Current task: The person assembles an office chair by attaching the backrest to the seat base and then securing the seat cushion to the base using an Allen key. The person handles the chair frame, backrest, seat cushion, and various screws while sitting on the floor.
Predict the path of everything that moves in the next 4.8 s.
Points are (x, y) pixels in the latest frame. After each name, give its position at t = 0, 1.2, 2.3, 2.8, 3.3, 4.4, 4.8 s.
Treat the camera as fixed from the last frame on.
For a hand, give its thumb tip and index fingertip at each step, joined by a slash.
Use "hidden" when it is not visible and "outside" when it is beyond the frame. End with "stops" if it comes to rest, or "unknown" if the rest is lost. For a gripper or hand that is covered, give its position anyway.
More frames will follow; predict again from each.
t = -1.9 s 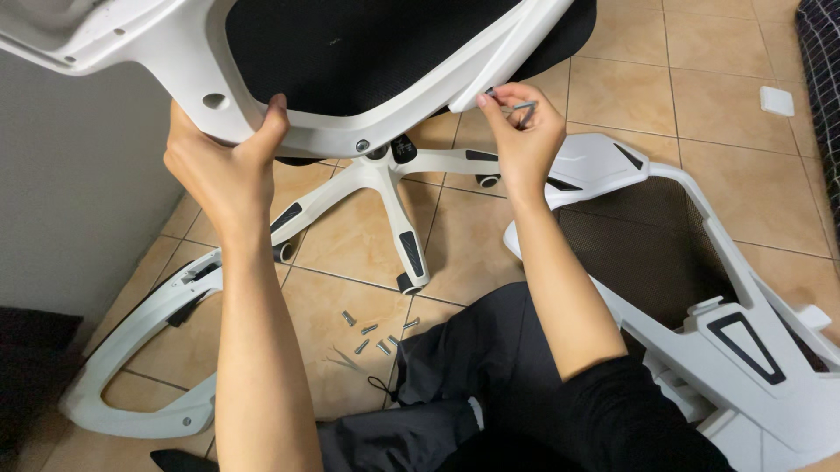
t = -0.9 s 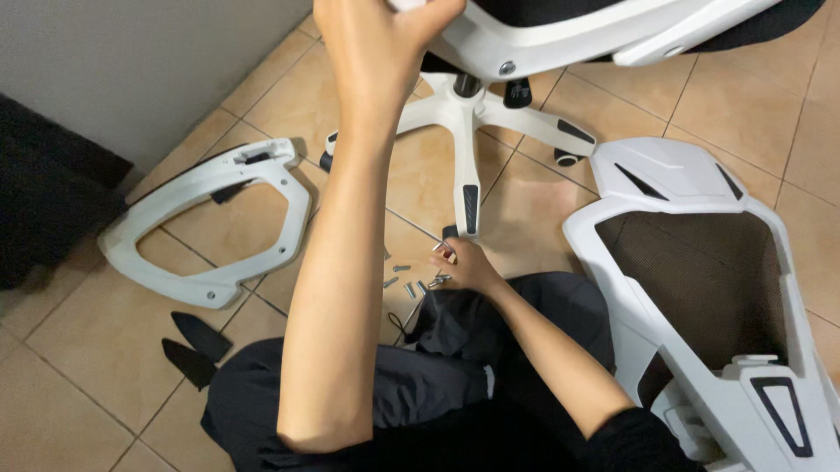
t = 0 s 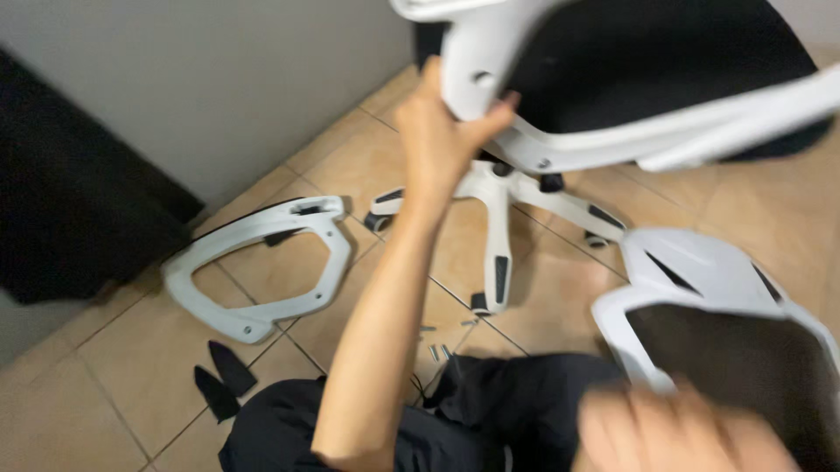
white armrest with black pad: (518, 142) (523, 150) (524, 155) (521, 158) (530, 161) (521, 232) (519, 235)
silver Allen key: hidden (531, 210) (548, 187) (548, 161) (574, 218) hidden hidden
silver screw: (543, 164) (543, 164) (544, 172) (546, 176) (548, 180) (580, 243) (571, 244)
left hand: (513, 95)/(469, 68) (516, 103)/(471, 82) (513, 107)/(470, 87) (515, 111)/(473, 96) (518, 114)/(478, 98) (495, 198)/(472, 196) (493, 212)/(468, 202)
right hand: (599, 308)/(587, 299) (541, 211)/(532, 203) (549, 200)/(549, 194) (541, 171)/(551, 154) (543, 223)/(556, 224) (587, 248)/(587, 253) (588, 246)/(588, 252)

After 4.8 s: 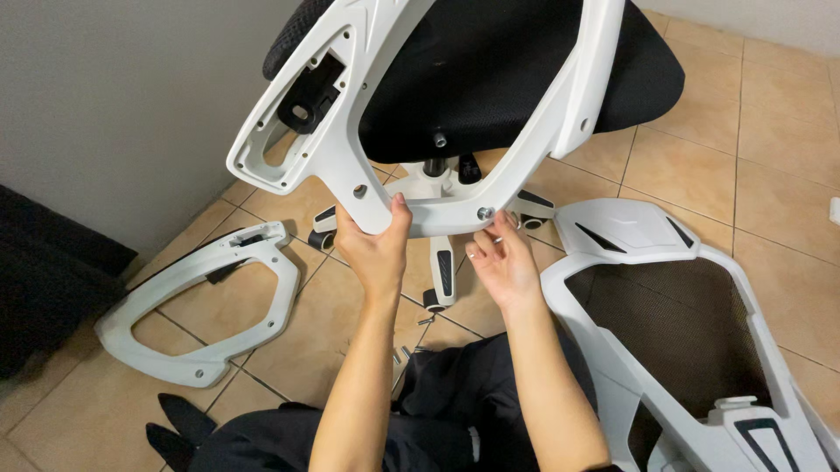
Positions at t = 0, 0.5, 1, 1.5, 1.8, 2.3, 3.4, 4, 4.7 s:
white armrest with black pad: (433, 215) (428, 166) (548, 223) (514, 356) (505, 360) (501, 337) (526, 342) (514, 318) (221, 338)
silver screw: (484, 214) (475, 212) hidden hidden hidden hidden (367, 321) hidden hidden
left hand: (400, 198)/(376, 193) (417, 206)/(382, 198) (430, 231)/(421, 231) (489, 355)/(481, 357) (511, 392)/(501, 369) (449, 303)/(461, 294) (406, 344)/(389, 322) (471, 406)/(463, 395) (211, 353)/(218, 357)
right hand: (499, 213)/(501, 218) (471, 219)/(485, 207) (456, 228)/(461, 220) (440, 317)/(442, 293) (451, 322)/(448, 296) (476, 309)/(487, 285) (474, 335)/(483, 308) (470, 404)/(464, 340) (295, 279)/(303, 260)

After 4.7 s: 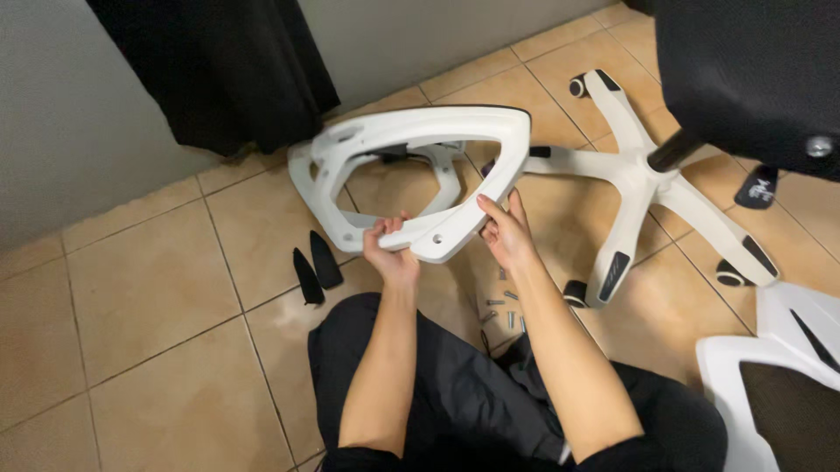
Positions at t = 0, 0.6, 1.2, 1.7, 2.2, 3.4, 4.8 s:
white armrest with black pad: (427, 226) (376, 213) (401, 242) stops
white mesh backrest with headrest: (787, 406) (787, 406) (787, 406) outside outside outside (765, 387)
black triangular trim cover: (816, 344) (816, 344) (816, 344) (816, 344) (797, 380) (704, 366) (597, 311)
left hand: (379, 227)/(382, 233) (367, 223)/(370, 226) (422, 217)/(386, 206) (644, 312)/(638, 276) (663, 302)/(648, 290) (492, 300)/(471, 294) (490, 319)/(474, 324)
right hand: (482, 200)/(493, 184) (449, 189)/(455, 190) (684, 340)/(663, 354) (665, 337)/(687, 345) outside (526, 294)/(525, 291) (634, 361)/(660, 347)

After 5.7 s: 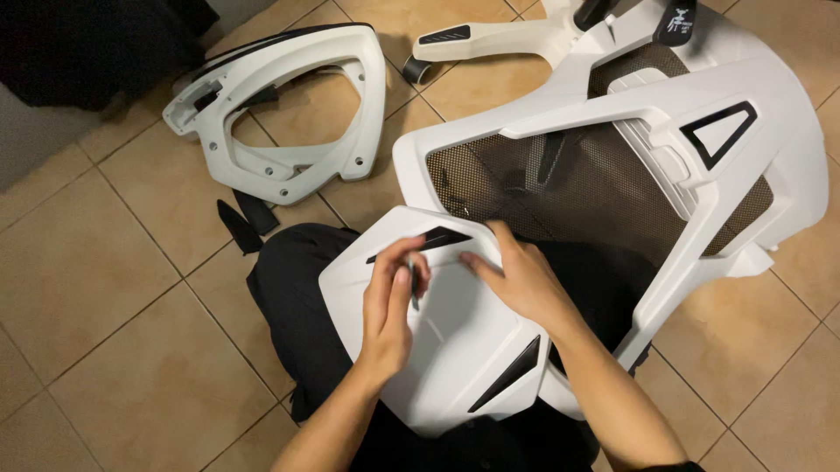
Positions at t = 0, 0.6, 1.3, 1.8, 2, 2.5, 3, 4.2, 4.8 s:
white mesh backrest with headrest: (577, 216) (574, 209) (552, 202) (553, 201) (555, 201) (558, 200) stops
light blue tweezers: (415, 282) (503, 225) (479, 233) (481, 231) (477, 233) (492, 227) (486, 228) (484, 227) (478, 218)
black triangular trim cover: (436, 240) (387, 259) (446, 238) (453, 239) (453, 238) (457, 240) stops
left hand: (405, 275)/(419, 249) (487, 221)/(485, 192) (437, 222)/(437, 209) (460, 249)/(458, 230) (462, 247)/(460, 228) (471, 249)/(464, 230) (468, 250)/(461, 231) (466, 255)/(453, 229) (478, 256)/(463, 230)
right hand: (463, 259)/(482, 222) (503, 234)/(505, 216) (497, 243)/(499, 237) (509, 245)/(506, 240) (504, 248)/(504, 241) (497, 230)/(503, 237) (503, 239)/(516, 240) (496, 230)/(517, 242) (488, 222)/(508, 226)

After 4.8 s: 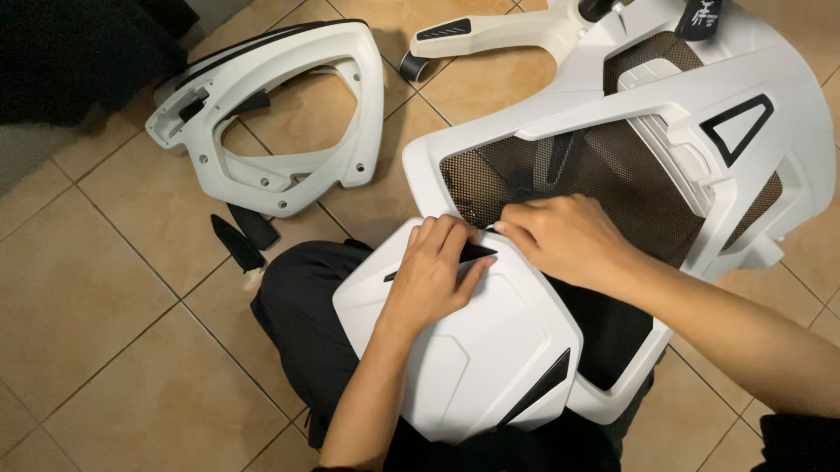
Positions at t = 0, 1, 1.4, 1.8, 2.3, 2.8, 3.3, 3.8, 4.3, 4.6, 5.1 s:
light blue tweezers: (492, 228) (475, 237) (481, 237) (486, 239) (476, 230) (503, 222) (502, 238) (481, 257) (489, 265) (479, 258) (495, 241)
black triangular trim cover: (470, 253) (465, 258) (466, 253) (469, 256) (461, 251) (458, 251) (453, 250) (451, 251) (458, 259) (455, 258) (437, 254)
left hand: (490, 264)/(474, 238) (482, 271)/(464, 242) (477, 264)/(467, 239) (480, 267)/(469, 241) (478, 272)/(457, 231) (462, 265)/(445, 244) (444, 266)/(414, 238) (432, 245)/(422, 234) (465, 272)/(454, 244) (464, 269)/(449, 244) (417, 277)/(400, 241)
right hand: (500, 229)/(520, 232) (480, 237)/(509, 235) (494, 240)/(510, 240) (500, 243)/(523, 237) (486, 234)/(508, 233) (490, 232)/(500, 228) (487, 263)/(500, 236) (488, 257)/(503, 242) (490, 265)/(500, 253) (485, 266)/(495, 249) (487, 255)/(496, 241)

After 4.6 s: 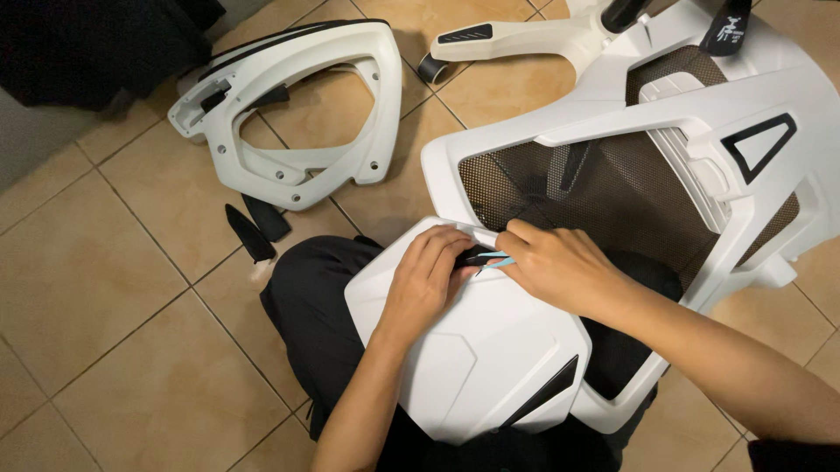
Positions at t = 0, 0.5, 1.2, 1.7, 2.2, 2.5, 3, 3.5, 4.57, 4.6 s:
white mesh backrest with headrest: (591, 207) (591, 207) (591, 207) (591, 207) (591, 207) (591, 207) (591, 207) (591, 207) (588, 232) (589, 233)
light blue tweezers: (495, 261) (511, 244) (454, 260) (455, 240) (484, 227) (526, 204) (450, 289) (535, 283) (568, 331) (569, 331)
black triangular trim cover: (472, 258) (456, 253) (432, 264) (431, 242) (449, 252) (461, 243) (222, 267) (238, 263) stops
left hand: (480, 270)/(466, 244) (432, 277)/(417, 240) (423, 276)/(410, 262) (410, 277)/(391, 250) (404, 258)/(404, 249) (418, 281)/(418, 263) (241, 298)/(237, 299) (318, 273)/(302, 262) (538, 293)/(554, 276) (540, 293)/(554, 277)
right hand: (500, 269)/(511, 252) (503, 257)/(513, 244) (448, 274)/(451, 252) (450, 253)/(454, 238) (472, 264)/(463, 240) (507, 224)/(501, 204) (435, 301)/(426, 279) (540, 291)/(531, 281) (576, 340)/(574, 334) (577, 338)/(574, 332)

